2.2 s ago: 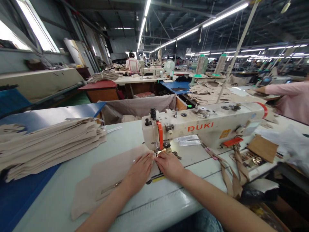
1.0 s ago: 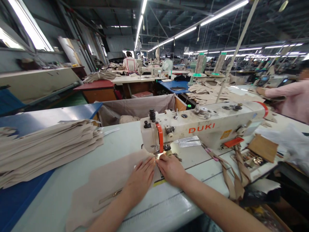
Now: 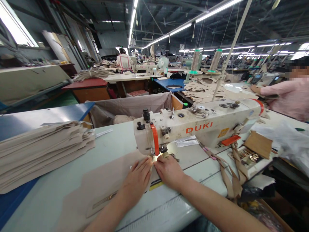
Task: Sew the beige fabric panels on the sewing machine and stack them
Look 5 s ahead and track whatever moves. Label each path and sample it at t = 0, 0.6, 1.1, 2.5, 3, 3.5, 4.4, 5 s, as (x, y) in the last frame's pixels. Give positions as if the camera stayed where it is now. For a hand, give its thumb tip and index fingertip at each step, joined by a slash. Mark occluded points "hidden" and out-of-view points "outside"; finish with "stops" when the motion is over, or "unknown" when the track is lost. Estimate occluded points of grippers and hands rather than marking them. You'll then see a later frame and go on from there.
beige fabric panel with zipper: (106, 191) (106, 193) (108, 185) outside (4, 147) stops
beige fabric panel with zipper: hidden hidden hidden hidden hidden hidden outside (84, 221)
left hand: (148, 172)/(154, 163) (150, 172)/(155, 163) (148, 165)/(152, 160) outside/(9, 142) outside outside (125, 221)/(120, 220) (131, 205)/(132, 184)
right hand: (155, 166)/(156, 169) (155, 166)/(155, 168) (156, 167)/(158, 170) (155, 177)/(151, 179) unknown

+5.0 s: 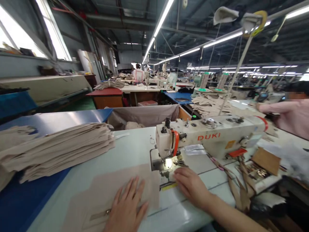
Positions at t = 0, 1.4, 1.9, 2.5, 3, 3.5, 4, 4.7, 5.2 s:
beige fabric panel with zipper: (111, 205) (119, 202) stops
white satin label: hidden (186, 162) (167, 183) (168, 181) (173, 178) (166, 180) (143, 183) (148, 186) (155, 181)
white satin label: hidden hidden hidden hidden hidden (176, 174) (194, 155) stops
left hand: (145, 202)/(145, 183) (167, 187)/(165, 177) (166, 185)/(160, 180) (161, 179)/(160, 184) (162, 176)/(162, 174) (158, 180)/(157, 178) (135, 182)/(135, 181) (137, 189)/(139, 183) (153, 186)/(157, 184)
right hand: (178, 179)/(172, 177) (189, 163)/(188, 166) (179, 175)/(177, 167) (176, 174)/(171, 177) (183, 170)/(177, 173) (185, 169)/(180, 170) (200, 154)/(198, 149) (156, 185)/(159, 185) unknown

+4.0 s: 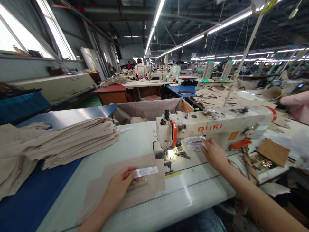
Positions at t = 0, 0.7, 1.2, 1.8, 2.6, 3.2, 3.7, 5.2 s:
beige fabric panel with zipper: (123, 187) (123, 187) (123, 187) (124, 186) (125, 183) (125, 184) (131, 177) (133, 173)
white satin label: (146, 171) (150, 174) (156, 170) (155, 165) hidden hidden hidden hidden
left hand: (138, 170)/(138, 170) (140, 177)/(142, 172) (154, 174)/(159, 172) (154, 166)/(157, 167) (156, 170)/(161, 170) (155, 173)/(161, 170) (162, 169)/(166, 161) (165, 165)/(168, 158)
right hand: (201, 146)/(200, 141) (157, 173)/(161, 174) unknown

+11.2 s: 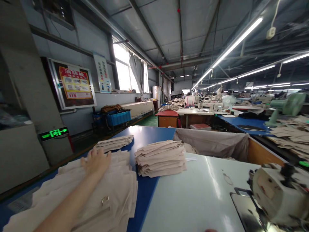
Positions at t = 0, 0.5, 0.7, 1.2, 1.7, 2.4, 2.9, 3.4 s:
thick stack of beige panels: (160, 158) (160, 155) (160, 155) (159, 154) (157, 143) (154, 140) stops
left hand: (109, 151)/(103, 149) (161, 168)/(169, 146) (161, 169)/(168, 146) (160, 165)/(166, 144) (159, 150)/(162, 134) (156, 147)/(156, 132) (147, 160)/(149, 142) outside/(177, 212)

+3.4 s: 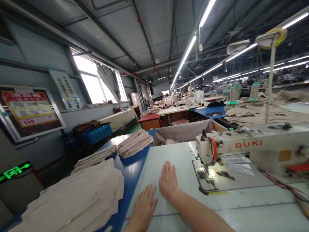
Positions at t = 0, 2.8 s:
thin stack of beige fabric pieces: (95, 159) (96, 151)
left hand: (155, 199)/(157, 188) (99, 149)/(97, 147)
right hand: (160, 177)/(163, 165) (156, 164)/(158, 161)

